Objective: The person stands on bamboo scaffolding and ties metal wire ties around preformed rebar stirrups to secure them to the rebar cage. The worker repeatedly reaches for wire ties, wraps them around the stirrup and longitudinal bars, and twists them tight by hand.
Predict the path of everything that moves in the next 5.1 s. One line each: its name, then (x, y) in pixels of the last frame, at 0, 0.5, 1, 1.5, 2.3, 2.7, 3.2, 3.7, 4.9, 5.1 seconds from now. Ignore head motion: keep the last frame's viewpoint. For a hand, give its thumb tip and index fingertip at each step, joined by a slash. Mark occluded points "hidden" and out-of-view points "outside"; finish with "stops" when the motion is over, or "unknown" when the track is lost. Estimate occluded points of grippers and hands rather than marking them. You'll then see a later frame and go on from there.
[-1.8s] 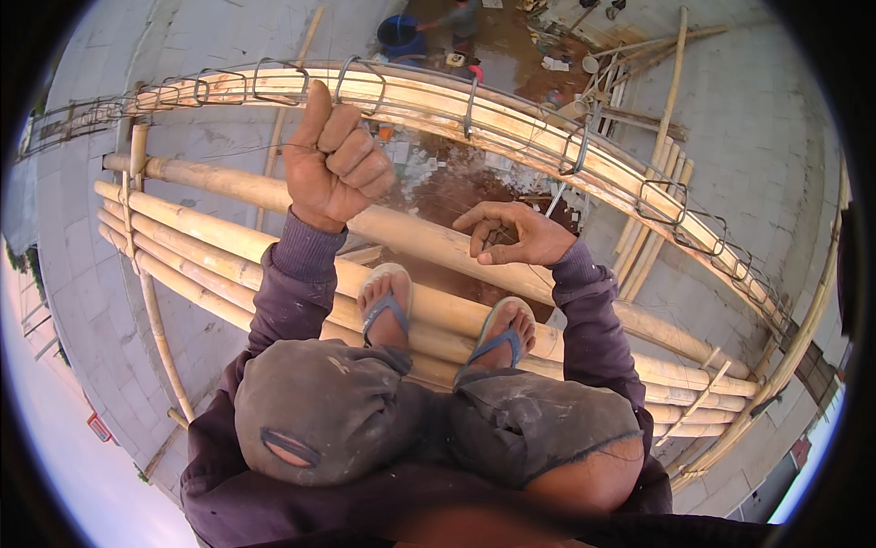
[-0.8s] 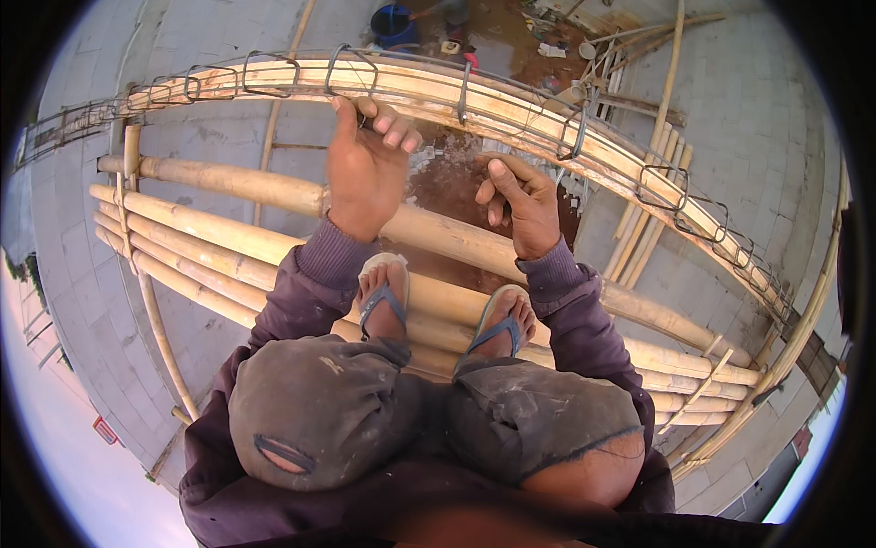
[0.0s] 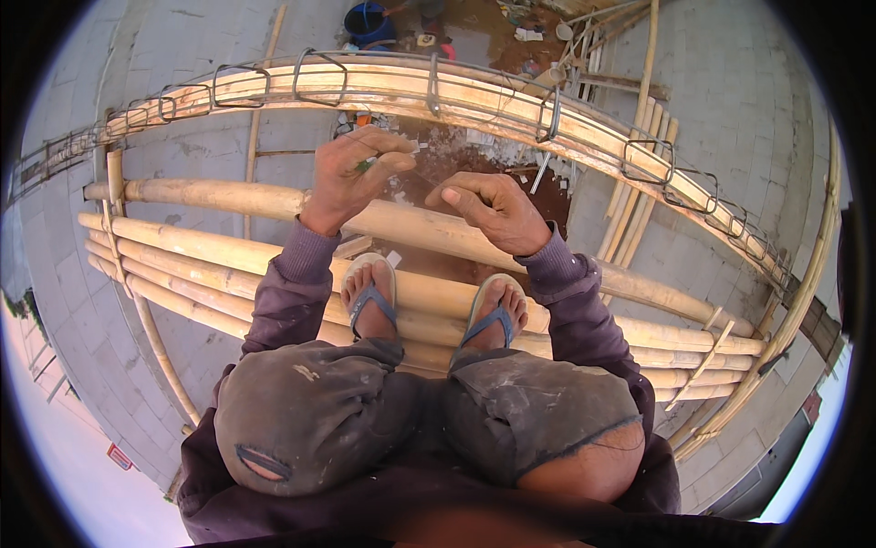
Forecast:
thin metal tie wire: (445, 171) (429, 178) (444, 171) (447, 175) (423, 38) (406, 40) hidden hidden hidden hidden
left hand: (408, 156)/(407, 153) (410, 148)/(396, 159) (414, 179)/(412, 168) (399, 185)/(403, 206) (386, 58)/(386, 64) (385, 63)/(378, 61) (381, 67)/(368, 65) (386, 68)/(373, 59) (380, 62)/(372, 57) (377, 64)/(368, 60)
right hand: (444, 190)/(432, 193) (457, 195)/(449, 179) (485, 178)/(483, 170) (494, 180)/(486, 176) (453, 19)/(456, 16) (415, 29)/(421, 23) (407, 42)/(419, 34) (407, 41)/(414, 38) (405, 39)/(402, 41) (401, 39)/(405, 38)

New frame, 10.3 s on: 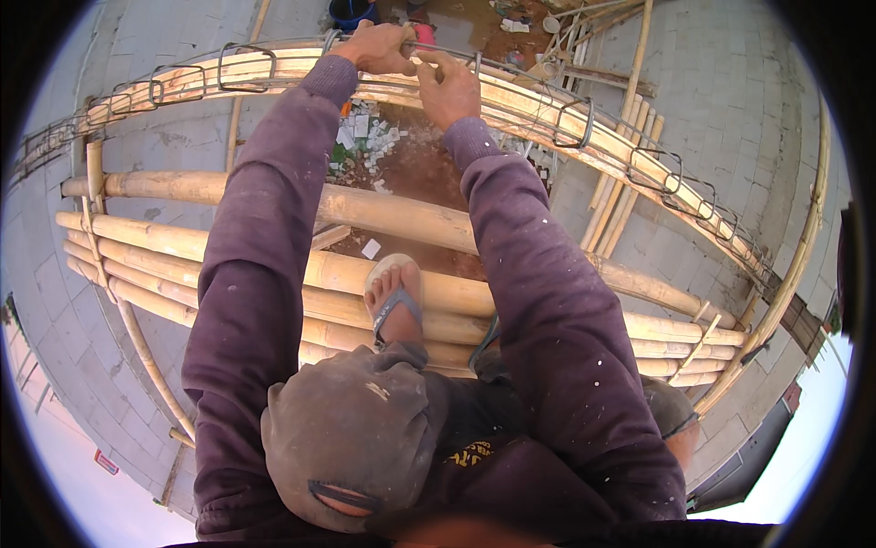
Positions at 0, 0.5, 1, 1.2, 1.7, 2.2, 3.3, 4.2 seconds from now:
left hand: (407, 69)/(402, 52) (411, 61)/(407, 39) (395, 63)/(384, 57) (407, 42)/(403, 49) (415, 26)/(398, 24) (409, 39)/(404, 31) (401, 40)/(393, 30) (414, 38)/(398, 35)

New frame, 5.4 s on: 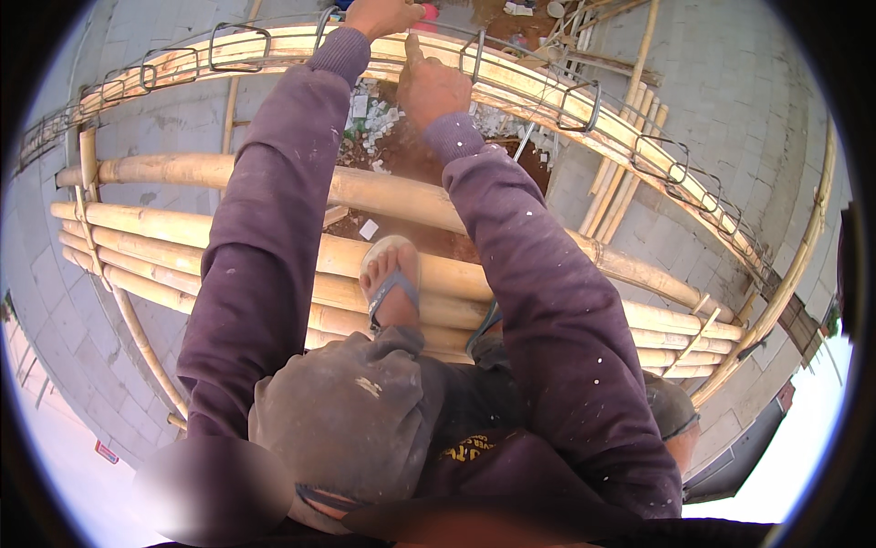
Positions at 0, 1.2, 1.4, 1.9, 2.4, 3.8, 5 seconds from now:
left hand: (415, 9)/(402, 13) (409, 7)/(395, 20) (408, 4)/(396, 17) (404, 2)/(387, 15) (404, 3)/(382, 14) (405, 21)/(406, 12) (338, 184)/(333, 167)
right hand: (408, 72)/(414, 40) (641, 167)/(642, 166) (612, 181)/(612, 184) (519, 226)/(520, 216) (531, 223)/(550, 183) (549, 235)/(549, 222) (572, 270)/(578, 266)

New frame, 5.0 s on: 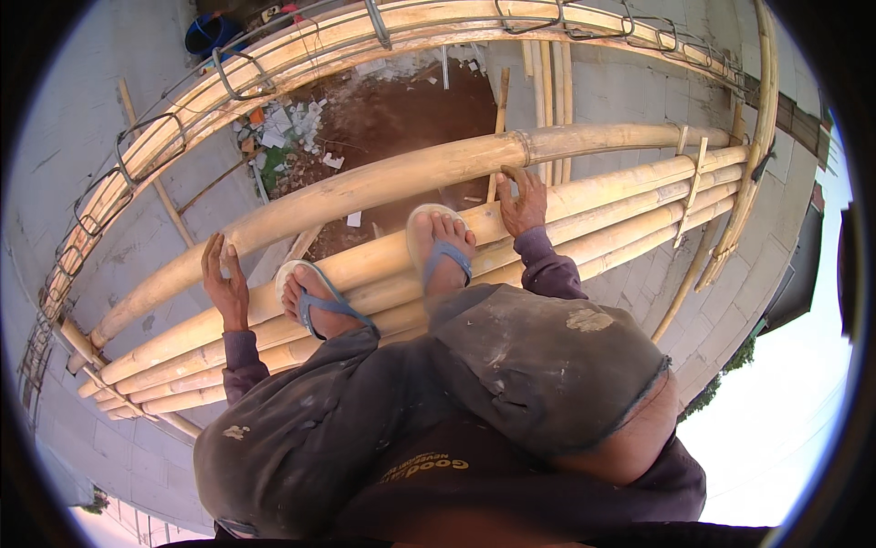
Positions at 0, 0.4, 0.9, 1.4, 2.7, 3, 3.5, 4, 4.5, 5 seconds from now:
left hand: (228, 247)/(218, 235) (194, 208)/(187, 190) (229, 79)/(228, 31) (227, 88)/(222, 36) (240, 282)/(230, 276) (234, 273)/(232, 277) (236, 274)/(237, 279) stops
right hand: (499, 179)/(505, 169) (500, 170)/(507, 172) (490, 167)/(495, 174) (491, 170)/(495, 176) (503, 174)/(511, 180) (507, 173)/(514, 181) (508, 171)/(518, 182) (480, 87)/(499, 69) (422, 26)/(436, 15) (425, 24)/(435, 13)

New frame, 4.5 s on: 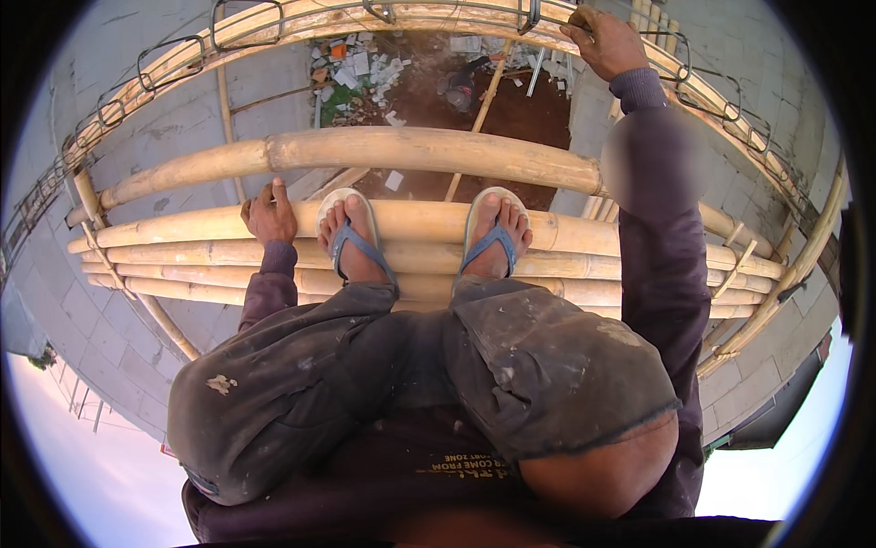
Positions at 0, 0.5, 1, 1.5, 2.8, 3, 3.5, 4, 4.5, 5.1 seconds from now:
right hand: (563, 27)/(576, 24) (565, 27)/(576, 22) (567, 30)/(580, 28) (563, 30)/(578, 30) (577, 35)/(584, 27) (576, 34)/(584, 26) (579, 34)/(586, 33) (578, 35)/(585, 28) (580, 35)/(585, 28) (586, 37)/(591, 30)

